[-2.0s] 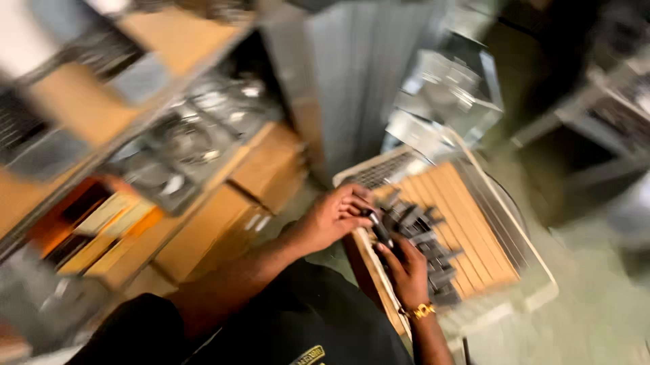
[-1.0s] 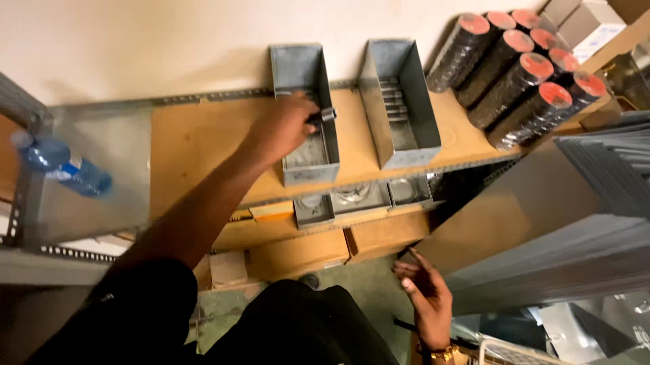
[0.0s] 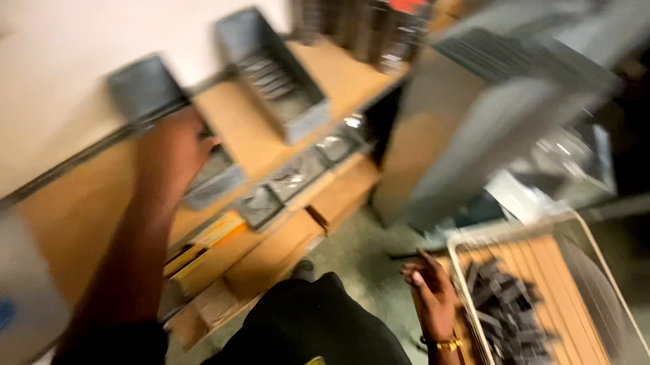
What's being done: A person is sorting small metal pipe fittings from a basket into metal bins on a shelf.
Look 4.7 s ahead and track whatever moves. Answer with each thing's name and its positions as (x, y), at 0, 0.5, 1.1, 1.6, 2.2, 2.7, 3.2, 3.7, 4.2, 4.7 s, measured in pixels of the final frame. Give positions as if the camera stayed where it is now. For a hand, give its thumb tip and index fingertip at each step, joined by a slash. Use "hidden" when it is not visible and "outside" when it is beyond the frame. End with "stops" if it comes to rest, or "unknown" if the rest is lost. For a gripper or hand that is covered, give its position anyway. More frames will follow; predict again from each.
black threaded pipe nipple: hidden hidden hidden hidden hidden (571, 342) (519, 313) (411, 254) (207, 145) hidden
black threaded pipe nipple: hidden hidden hidden hidden hidden hidden outside (525, 338) (388, 231) (297, 187)
left hand: (214, 143)/(203, 137) (461, 283)/(447, 274) (491, 339)/(491, 327) (487, 347)/(493, 355) (495, 356)/(493, 359) (562, 337)/(574, 330) (515, 299)/(515, 286) (403, 240)/(396, 221) (224, 152)/(196, 129) (206, 155)/(210, 148)
right hand: (414, 274)/(419, 252) (505, 362)/(512, 343) outside outside outside outside outside (529, 348)/(534, 334) (402, 242)/(404, 229) (315, 195)/(317, 178)

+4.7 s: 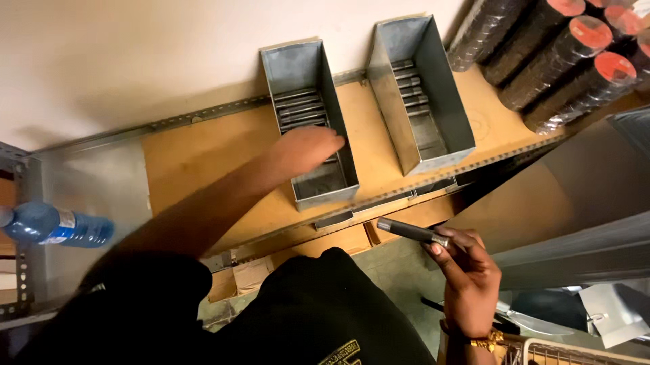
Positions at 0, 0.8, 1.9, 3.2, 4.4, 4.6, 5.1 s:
black threaded pipe nipple: (413, 232) (327, 163) hidden hidden hidden hidden hidden
left hand: (321, 155)/(328, 149) (323, 176)/(316, 164) outside/(478, 354) outside outside outside outside
right hand: (431, 249)/(440, 233) (365, 206)/(390, 160) outside outside outside outside outside

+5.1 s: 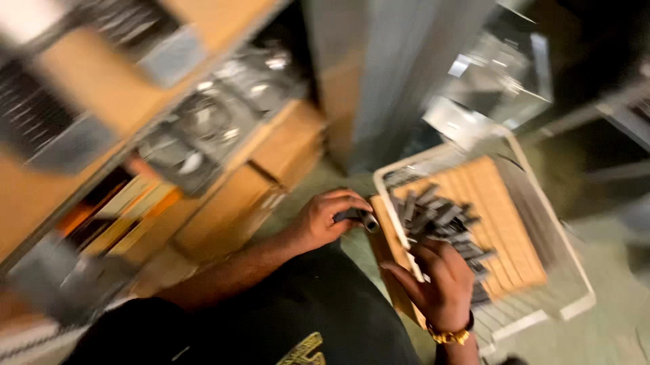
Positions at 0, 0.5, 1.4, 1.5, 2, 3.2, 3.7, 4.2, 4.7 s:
black threaded pipe nipple: (357, 217) (100, 165) hidden hidden hidden hidden hidden hidden hidden
black threaded pipe nipple: (462, 218) (462, 218) (462, 218) (462, 218) (462, 218) (462, 218) (462, 218) (465, 217) (464, 237)
left hand: (362, 223)/(368, 210) (117, 174)/(106, 160) (103, 143)/(104, 149) (99, 143)/(100, 146) (175, 153)/(160, 150) (430, 281)/(434, 266) (454, 239)/(472, 224) (460, 230)/(467, 226) (463, 228)/(473, 226)
right hand: (386, 265)/(413, 246) (301, 229)/(305, 199) (192, 188)/(192, 163) (201, 191)/(202, 168) (281, 229)/(293, 207) (444, 310)/(446, 319) (444, 312)/(444, 320) (444, 312)/(444, 316) (453, 301)/(455, 302)

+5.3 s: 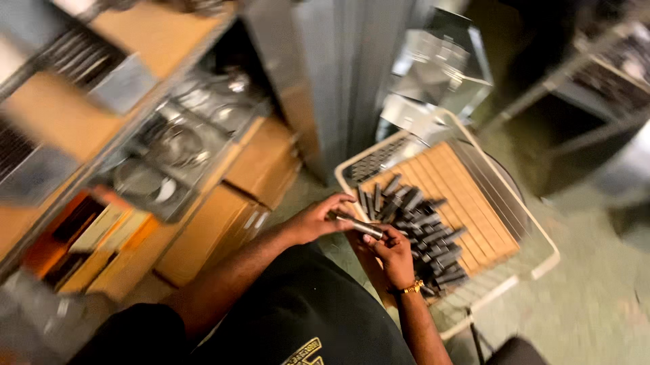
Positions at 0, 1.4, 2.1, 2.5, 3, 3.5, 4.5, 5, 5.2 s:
left hand: (349, 229)/(353, 200) (108, 54)/(104, 46) (102, 56)/(96, 56) (277, 174)/(272, 172) (383, 219)/(385, 208) (379, 215)/(376, 207) (399, 217)/(431, 197) (401, 224)/(432, 176) (399, 244)/(437, 184)
right hand: (364, 235)/(369, 224) (222, 194)/(232, 169) (337, 233)/(356, 212) (391, 262)/(417, 250) (423, 277)/(439, 287) (425, 282)/(434, 292) (428, 280)/(433, 292) (435, 276)/(435, 286) (430, 240)/(411, 233)

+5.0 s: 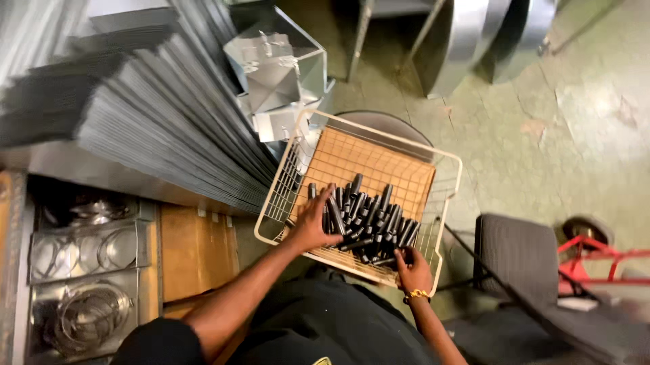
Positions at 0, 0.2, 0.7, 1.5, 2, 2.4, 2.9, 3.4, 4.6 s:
black threaded pipe nipple: (335, 215) (338, 244) (273, 272) outside hidden hidden hidden hidden hidden
black threaded pipe nipple: hidden hidden hidden hidden hidden hidden hidden (355, 211) (261, 233)
left hand: (338, 240)/(331, 184) (345, 279)/(336, 207) (263, 306)/(239, 262) outside outside outside (300, 242)/(294, 234) (313, 238)/(305, 234) (258, 252)/(254, 244)
right hand: (394, 250)/(400, 255) (368, 238)/(351, 239) (288, 270)/(284, 262) (54, 339)/(25, 316) outside (107, 284)/(93, 259) (322, 245)/(325, 223) (348, 218)/(361, 205) (276, 238)/(268, 231)

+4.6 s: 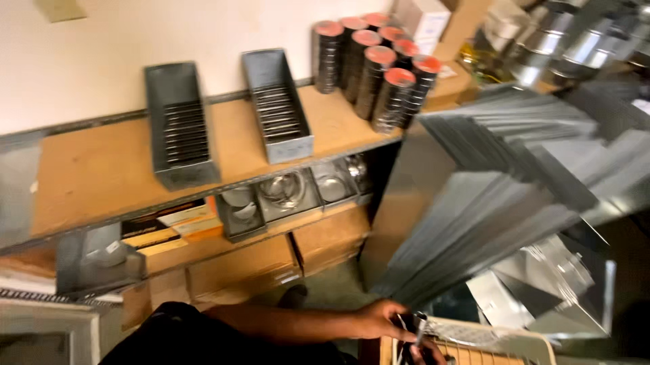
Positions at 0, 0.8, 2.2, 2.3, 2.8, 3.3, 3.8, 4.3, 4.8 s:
black threaded pipe nipple: (418, 328) (290, 100) hidden hidden hidden hidden hidden hidden hidden
black threaded pipe nipple: hidden hidden hidden hidden hidden hidden outside (368, 265) (174, 105)
left hand: (414, 340)/(416, 330) (291, 113)/(286, 103) (418, 346)/(424, 331) (415, 360)/(423, 346) outside/(438, 345) outside/(429, 355) outside/(447, 361) (353, 273)/(358, 250) (176, 119)/(172, 103)
right hand: (409, 341)/(410, 329) (397, 267)/(400, 252) outside outside outside outside outside (372, 288)/(374, 271) (316, 213)/(314, 199)

